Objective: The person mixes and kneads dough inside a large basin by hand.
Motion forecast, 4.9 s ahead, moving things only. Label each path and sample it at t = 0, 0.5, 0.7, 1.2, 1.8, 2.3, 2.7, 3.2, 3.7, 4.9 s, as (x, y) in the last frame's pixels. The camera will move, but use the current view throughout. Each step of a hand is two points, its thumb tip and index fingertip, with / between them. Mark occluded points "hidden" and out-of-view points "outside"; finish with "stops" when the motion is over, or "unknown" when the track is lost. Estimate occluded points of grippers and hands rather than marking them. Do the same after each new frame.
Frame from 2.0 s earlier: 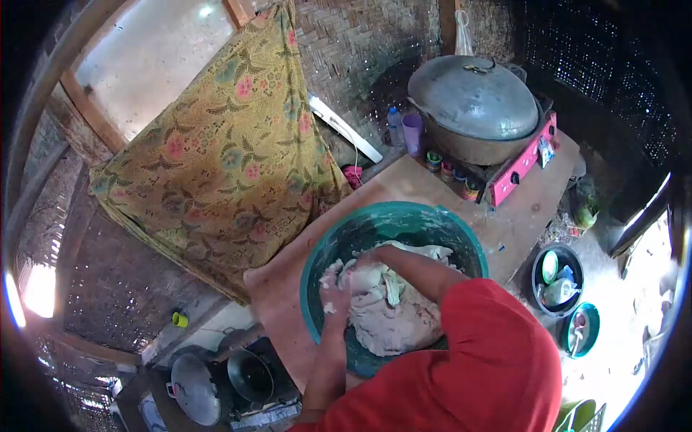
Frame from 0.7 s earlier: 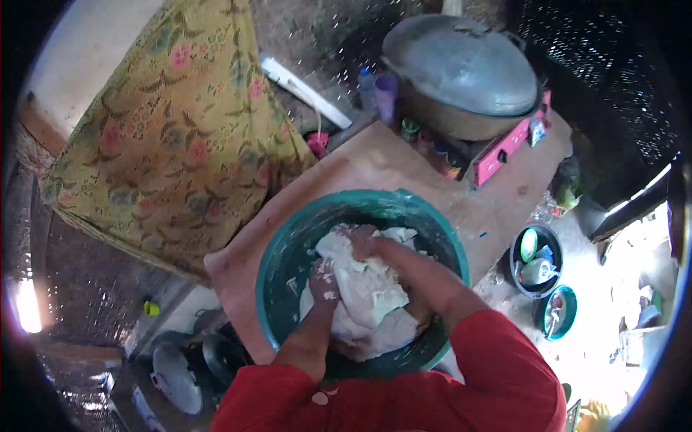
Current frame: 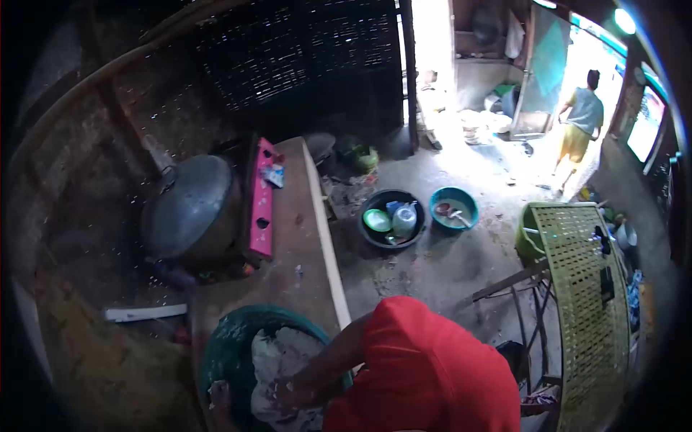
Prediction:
white dough: (287, 373) (289, 378) (285, 378) (291, 387) (278, 402) (288, 399) (296, 392) (278, 399) (288, 391) (279, 390)
left hand: (263, 368)/(258, 365) (286, 377)/(280, 371) (275, 364)/(270, 359) (254, 386)/(251, 382) (276, 386)/(268, 380) (275, 401)/(252, 391) (254, 393)/(248, 393) (317, 409)/(291, 403) (271, 385)/(268, 384) (218, 389)/(239, 392)
right hand: (285, 413)/(262, 409) (276, 357)/(261, 346) (265, 352)/(253, 343) (259, 377)/(245, 368) (307, 395)/(287, 388) (280, 388)/(252, 381) (262, 379)/(240, 373) (317, 397)/(293, 395) (281, 383)/(252, 380) (264, 372)/(257, 362)

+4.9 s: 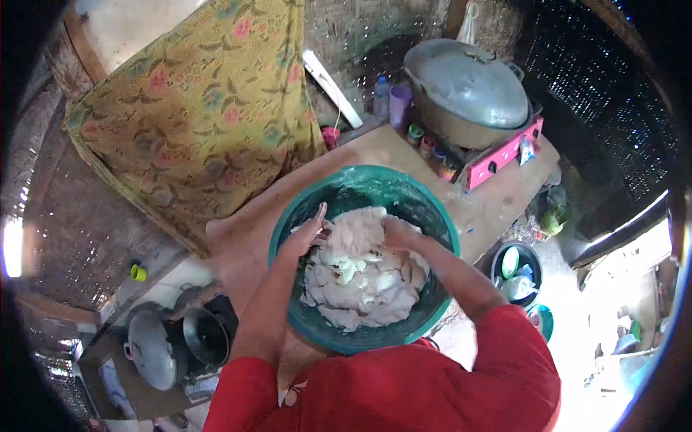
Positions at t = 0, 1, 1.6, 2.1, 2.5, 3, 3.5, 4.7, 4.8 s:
left hand: (327, 211)/(332, 231) (355, 241)/(345, 227) (356, 315)/(353, 277) (342, 250)/(341, 245) (342, 258)/(342, 248) (370, 275)/(360, 252) (365, 238)/(353, 212) (357, 281)/(354, 252) (360, 307)/(357, 278)
right hand: (376, 249)/(379, 236) (368, 229)/(363, 212) (375, 309)/(367, 279) (356, 248)/(351, 231) (373, 267)/(368, 239) (389, 221)/(390, 231) (367, 266)/(374, 235) (396, 271)/(382, 241) (397, 295)/(381, 269)

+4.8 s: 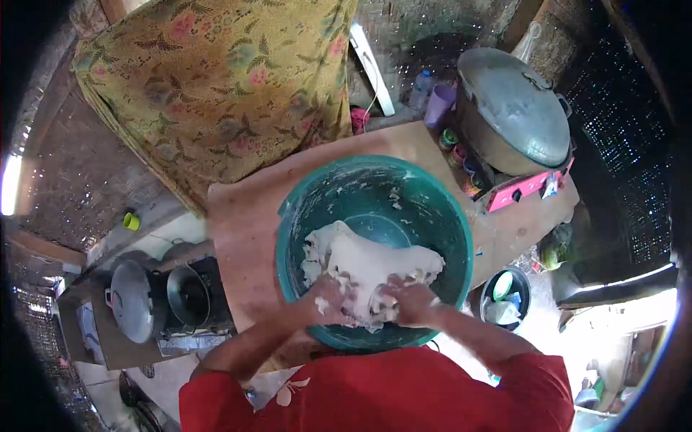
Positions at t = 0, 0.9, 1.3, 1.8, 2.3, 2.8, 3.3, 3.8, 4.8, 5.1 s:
white dough: (370, 272) (372, 264) (375, 268) (373, 275) (377, 278) (374, 299) (391, 285) stops
left hand: (354, 318)/(357, 287) (352, 272)/(353, 253) (343, 232)/(338, 216) (372, 254)/(363, 233) (360, 250)/(355, 241) (375, 259)/(361, 243) (364, 242)/(352, 219) (381, 254)/(378, 240) (362, 255)/(358, 229) (360, 256)/(353, 229)
right hand: (395, 315)/(385, 284) (389, 280)/(381, 254) (373, 251)/(370, 237) (383, 237)/(377, 229) (400, 203)/(385, 198) (391, 231)/(373, 209) (461, 194)/(422, 177) (431, 206)/(395, 192) (360, 289)/(348, 284) (362, 270)/(357, 261)

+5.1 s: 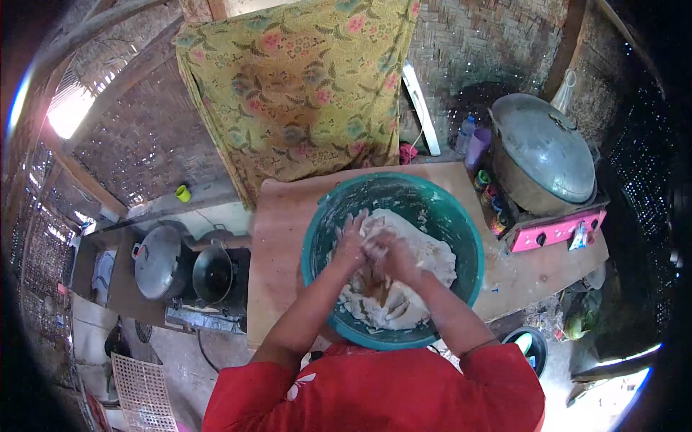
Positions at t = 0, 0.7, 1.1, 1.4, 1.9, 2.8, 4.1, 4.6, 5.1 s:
left hand: (378, 250)/(376, 226) (379, 223)/(380, 197) (351, 209)/(377, 202) (368, 217)/(379, 202) (375, 217)/(380, 201) (372, 223)/(373, 209) (405, 255)/(415, 253) (393, 237)/(384, 221) (380, 230)/(372, 216)
right hand: (375, 252)/(372, 244) (418, 216)/(415, 215) (391, 231)/(388, 235) (386, 235)/(382, 239) (391, 234)/(390, 237) (407, 221)/(401, 218) (444, 206)/(410, 195) (463, 199)/(427, 184) (450, 207)/(424, 188)

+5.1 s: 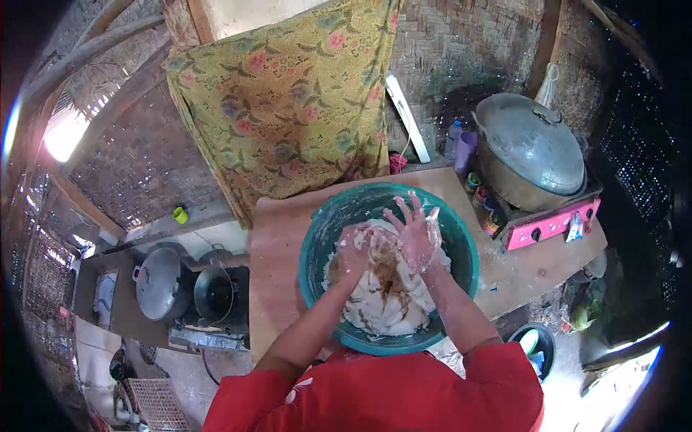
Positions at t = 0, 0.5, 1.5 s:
left hand: (372, 238)/(363, 225) (355, 225)/(358, 219) (375, 237)/(375, 228)
right hand: (437, 210)/(411, 194) (397, 223)/(390, 222) (387, 232)/(394, 231)

